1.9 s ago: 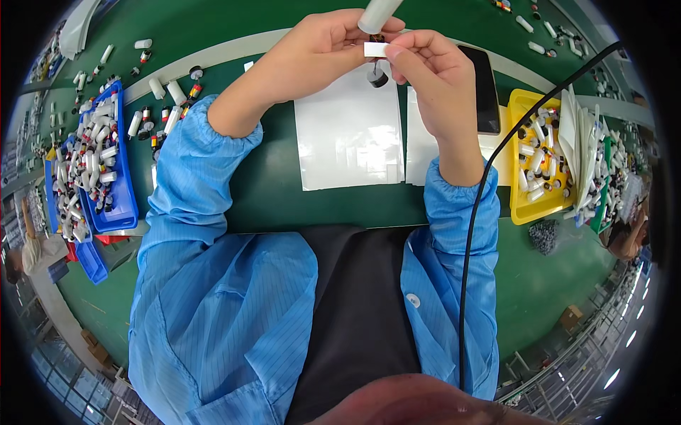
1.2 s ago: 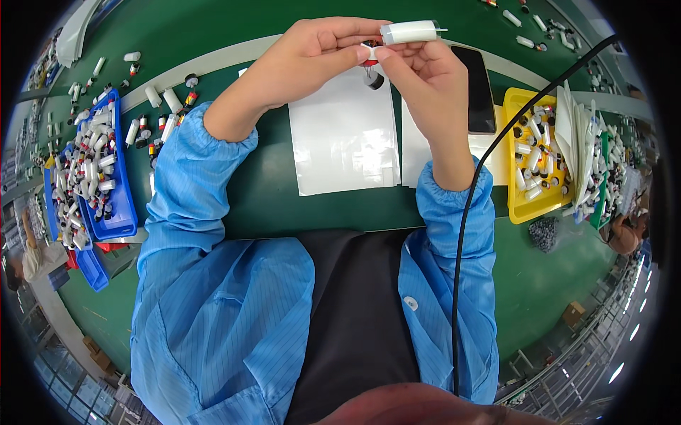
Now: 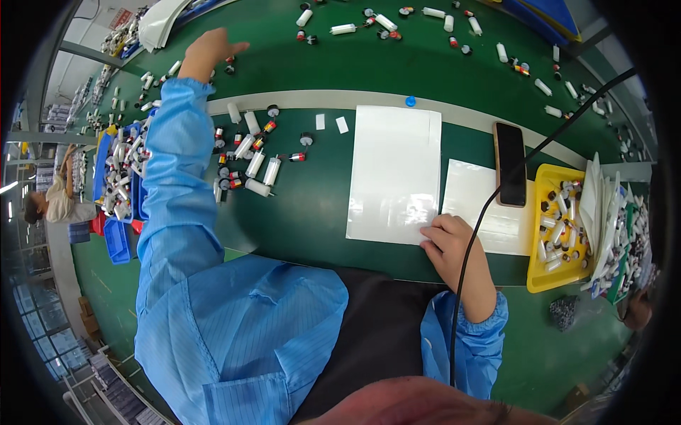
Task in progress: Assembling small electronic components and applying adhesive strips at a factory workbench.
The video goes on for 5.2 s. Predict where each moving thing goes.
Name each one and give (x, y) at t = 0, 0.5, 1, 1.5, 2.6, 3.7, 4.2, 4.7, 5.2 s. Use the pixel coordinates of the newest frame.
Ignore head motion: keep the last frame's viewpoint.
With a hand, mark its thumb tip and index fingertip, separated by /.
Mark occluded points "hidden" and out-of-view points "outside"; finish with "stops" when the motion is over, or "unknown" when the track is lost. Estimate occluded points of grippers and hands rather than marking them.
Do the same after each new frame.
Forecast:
white cylinder component with wired red and black parts: (304, 20) outside (417, 123) (414, 117) (394, 85) (405, 121) (393, 122) (271, 39) hidden
small white adhesive strip: hidden hidden hidden (466, 224) (475, 107) (428, 129) (430, 128) hidden hidden
folded glossy white backing sheet: (395, 173) (395, 173) (395, 173) (395, 173) (395, 173) (395, 173) (395, 173) (382, 205) (456, 313)
left hand: (247, 41)/(226, 31) outside/(319, 7) (415, 113)/(430, 129) (410, 108)/(432, 121) (418, 113)/(428, 92) (425, 137)/(437, 121) (424, 137)/(439, 119) (254, 43)/(245, 19) (388, 109)/(416, 81)
right hand: (429, 244)/(429, 232) (429, 244)/(431, 225) (428, 241)/(425, 226) (454, 230)/(468, 220) (472, 122)/(483, 108) (437, 133)/(437, 128) (438, 124)/(425, 114) (391, 281)/(389, 254) (473, 310)/(470, 308)

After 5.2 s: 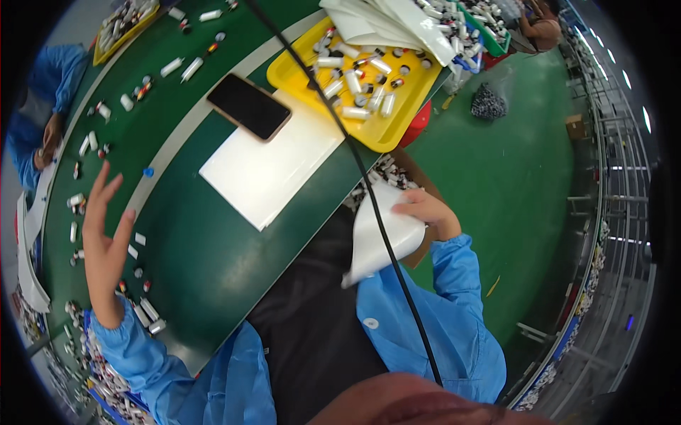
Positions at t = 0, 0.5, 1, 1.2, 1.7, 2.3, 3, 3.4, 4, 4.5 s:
long white sheet of adhesive strips: (271, 161) (271, 161) (265, 147) (291, 138) (205, 245) (202, 417) (174, 389) (149, 319) (184, 272) (184, 224)
long glossy white sheet: hidden hidden (277, 193) (272, 194) (262, 194) (253, 195) (300, 166) (307, 176) stops
black smartphone: (249, 106) (249, 106) (248, 90) (253, 77) (249, 86) stops
left hand: (127, 212)/(118, 176) (258, 238)/(267, 203) (268, 179)/(265, 168) (306, 202)/(300, 167) (144, 385)/(111, 410) unknown
right hand: (393, 209)/(392, 210) (356, 204)/(357, 200) (269, 118)/(269, 101) (276, 97)/(277, 84) (283, 88)/(283, 82) (225, 325)/(192, 320) (295, 240)/(259, 228) (290, 336)/(202, 292) (199, 258)/(170, 220) (155, 176)/(157, 161)

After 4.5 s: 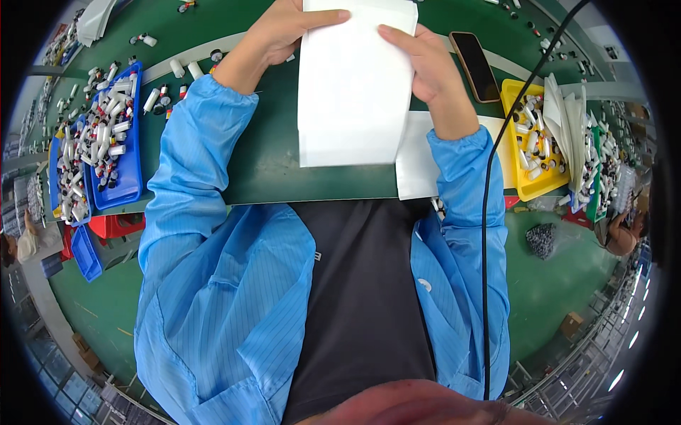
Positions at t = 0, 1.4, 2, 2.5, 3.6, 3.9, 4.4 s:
long white sheet of adhesive strips: (353, 85) (342, 114) (346, 114) (357, 126) stops
long glossy white sheet: (428, 159) (428, 159) (464, 140) (477, 120) stops
bunch of white cylinder components: hidden hidden hidden hidden outside (268, 0) outside
left hand: (346, 18)/(346, 10) (337, 44)/(334, 35) (317, 43)/(317, 35) (332, 65)/(340, 47) outside outside (247, 7)/outside
right hand: (382, 33)/(379, 27) (369, 49)/(375, 40) (396, 151)/(398, 113) (386, 110)/(380, 69) (359, 82)/(360, 57) (331, 21)/outside (260, 10)/outside

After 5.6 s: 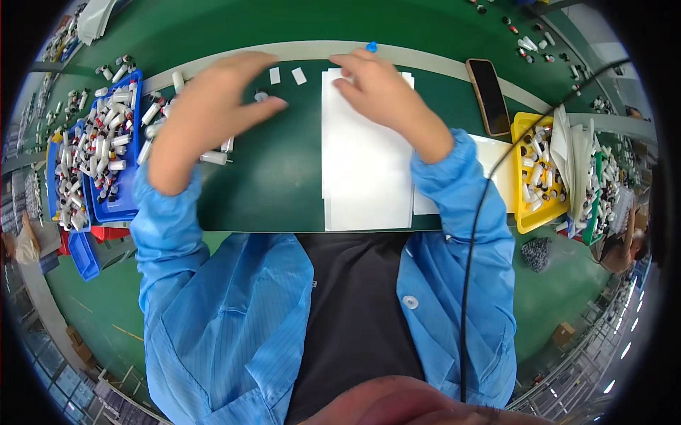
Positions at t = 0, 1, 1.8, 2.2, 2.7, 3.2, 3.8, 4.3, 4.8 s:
white cylinder component with wired red and black parts: hidden outside (336, 6) (369, 18) (361, 34) (369, 42) (362, 45) (367, 46) (373, 52)
small white adhesive strip: hidden (337, 68) (414, 19) (422, 30) (402, 51) (389, 60) (394, 48) stops
left hand: (267, 102)/(267, 57) outside outside/(358, 0) (377, 43)/(390, 36) (378, 49)/(391, 40) (383, 56)/(397, 44) (387, 54)/(394, 34) (385, 53)/(394, 36) (386, 58)/(394, 40)
right hand: (343, 79)/(338, 66) (332, 75)/(334, 68) (369, 75)/(407, 32) (388, 66)/(421, 36) (411, 59)/(414, 48) (406, 60)/(398, 54) (411, 57)/(421, 46) (400, 65)/(406, 61) (403, 62)/(401, 65)

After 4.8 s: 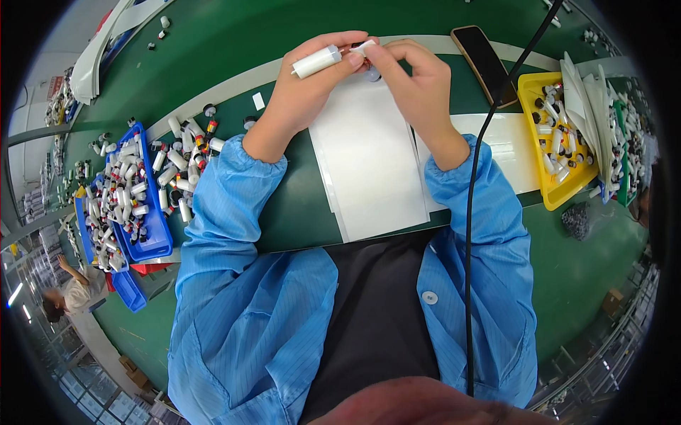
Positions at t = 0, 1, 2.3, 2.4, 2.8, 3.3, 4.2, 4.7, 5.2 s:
white cylinder component with wired red and black parts: (323, 61) (179, 66) stops
white cylinder component with wired red and black parts: hidden outside (305, 45) (317, 42) (316, 30) (324, 33) (331, 50) (280, 56) (200, 39)
small white adhesive strip: hidden hidden (345, 53) (350, 54) (377, 40) (370, 52) (365, 60) hidden hidden
left hand: (355, 56)/(360, 34) (234, 16)/(225, 1) (275, 21)/(320, 34) (287, 19)/(334, 30) (355, 58)/(357, 33) (355, 60)/(367, 42) (362, 61)/(372, 43) (311, 39)/(306, 13) (225, 22)/(211, 10)
right hand: (373, 55)/(374, 59) (334, 92)/(330, 86) (328, 105)/(348, 57) (336, 94)/(357, 54) (358, 73)/(382, 44) (384, 52)/(376, 44) (375, 58)/(377, 49) (374, 56)/(367, 43) (341, 92)/(336, 85)

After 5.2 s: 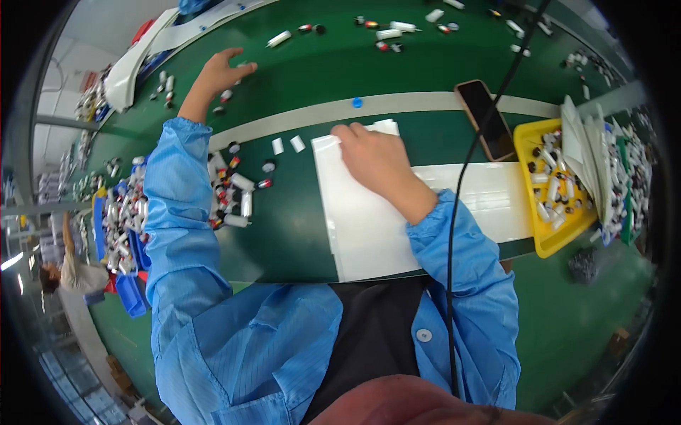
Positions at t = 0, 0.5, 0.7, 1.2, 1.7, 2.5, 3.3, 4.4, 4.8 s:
white cylinder component with wired red and black parts: (283, 37) (266, 28) (269, 74) (354, 101) (343, 86) (314, 92) (325, 117) (241, 82) (182, 110)
small white adhesive strip: hidden hidden (348, 84) (359, 79) (381, 79) (372, 87) (357, 118) hidden hidden
left hand: (251, 68)/(238, 53) (247, 32)/(249, 28) (249, 56)/(266, 49) (314, 99)/(340, 89) (352, 119)/(366, 100) (343, 104)/(353, 88) (353, 119)/(363, 102) (227, 87)/(223, 71) (305, 46)/(298, 35)
right hand: (348, 146)/(344, 139) (340, 146)/(341, 129) (333, 145)/(351, 103) (342, 140)/(362, 92) (360, 131)/(383, 88) (362, 125)/(378, 96) (369, 117)/(367, 110) (350, 146)/(340, 129) (352, 145)/(344, 130)

